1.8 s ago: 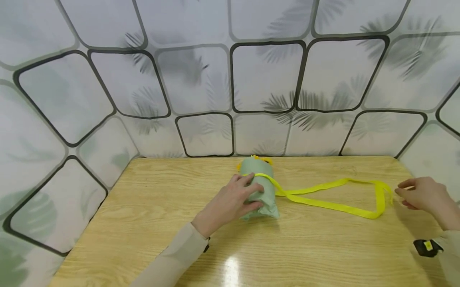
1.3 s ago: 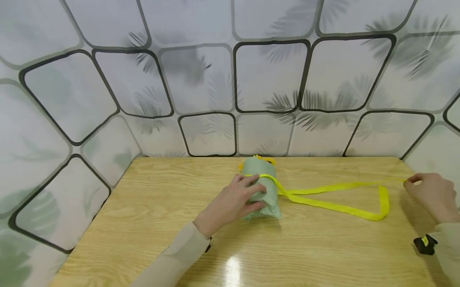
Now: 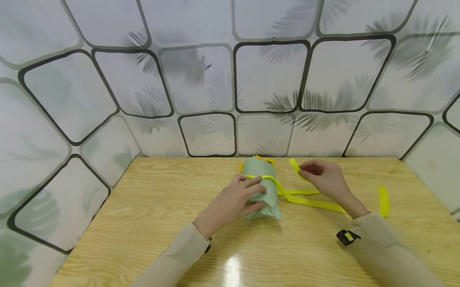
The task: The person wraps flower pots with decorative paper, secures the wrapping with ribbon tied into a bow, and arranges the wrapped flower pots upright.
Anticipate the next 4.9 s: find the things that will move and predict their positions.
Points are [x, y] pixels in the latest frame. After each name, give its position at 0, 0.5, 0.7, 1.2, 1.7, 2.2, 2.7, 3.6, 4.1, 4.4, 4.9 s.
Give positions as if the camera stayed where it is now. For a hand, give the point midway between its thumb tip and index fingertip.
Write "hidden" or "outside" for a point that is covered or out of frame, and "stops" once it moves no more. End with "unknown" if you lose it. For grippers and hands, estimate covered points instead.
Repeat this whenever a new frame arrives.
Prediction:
yellow satin ribbon: [268, 177] [269, 178] [268, 177] [262, 174] [260, 173] [260, 173] [261, 173] [256, 172] [254, 175] stops
left hand: [264, 200] [265, 201] [265, 200] [265, 200] [264, 200] [258, 191] [258, 194] [248, 171] [227, 178] [206, 189] [199, 192]
right hand: [299, 170] [266, 163] [258, 163] [268, 171] [267, 188] [265, 197] [263, 194] stops

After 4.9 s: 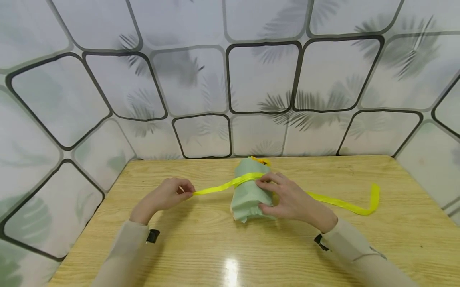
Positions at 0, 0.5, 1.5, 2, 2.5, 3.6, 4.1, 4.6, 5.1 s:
left hand: [195, 193] [221, 186] [229, 188] [218, 194] [206, 196] [181, 187] [168, 175] [213, 174] [246, 174]

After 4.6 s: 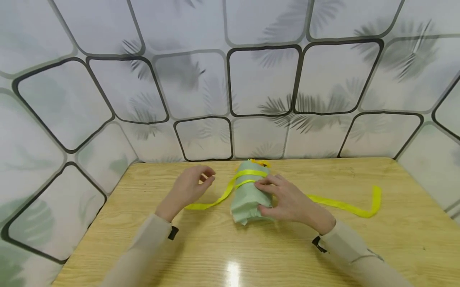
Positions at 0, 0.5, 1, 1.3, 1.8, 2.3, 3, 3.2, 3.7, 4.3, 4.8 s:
yellow satin ribbon: [251, 172] [254, 175] [252, 181] [252, 180] [252, 181] [249, 182] [249, 181] [249, 181] [257, 181] stops
left hand: [214, 176] [247, 176] [244, 182] [242, 182] [241, 183] [241, 183] [236, 180] [235, 180] [254, 181] [252, 184] [252, 185]
right hand: [256, 195] [256, 195] [255, 195] [256, 195] [257, 196] [257, 195] [255, 196] [256, 196] [258, 198] [266, 189] [265, 178]

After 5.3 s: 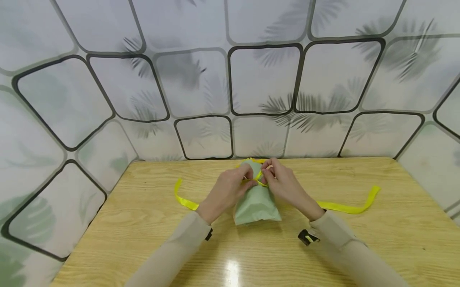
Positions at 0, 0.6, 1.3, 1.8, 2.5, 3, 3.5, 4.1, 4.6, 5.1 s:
left hand: [255, 182] [256, 180] [247, 179] [250, 180] [246, 182] stops
right hand: [262, 170] [260, 174] [259, 176] [259, 183] [269, 188] [268, 188] [269, 187] [274, 189] [282, 191] [284, 190]

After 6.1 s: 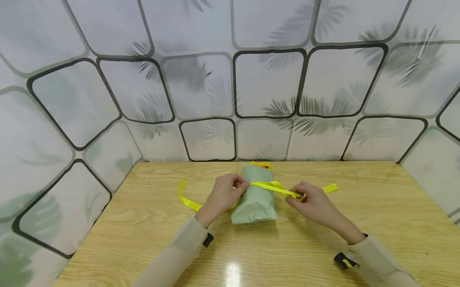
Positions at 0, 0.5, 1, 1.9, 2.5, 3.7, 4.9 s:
right hand: [286, 198] [292, 200] [301, 197] [308, 186] [314, 184] [316, 181] [313, 198]

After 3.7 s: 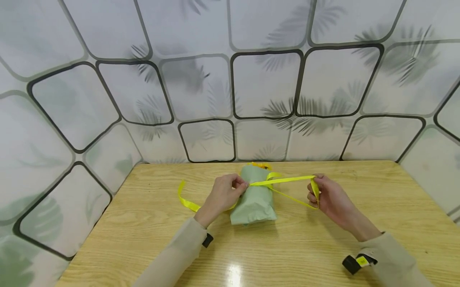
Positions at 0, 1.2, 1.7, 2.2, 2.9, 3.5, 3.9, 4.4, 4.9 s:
right hand: [314, 180] [312, 198] [321, 197] [332, 200] [341, 201] [355, 200] [363, 194] [368, 191] [306, 194]

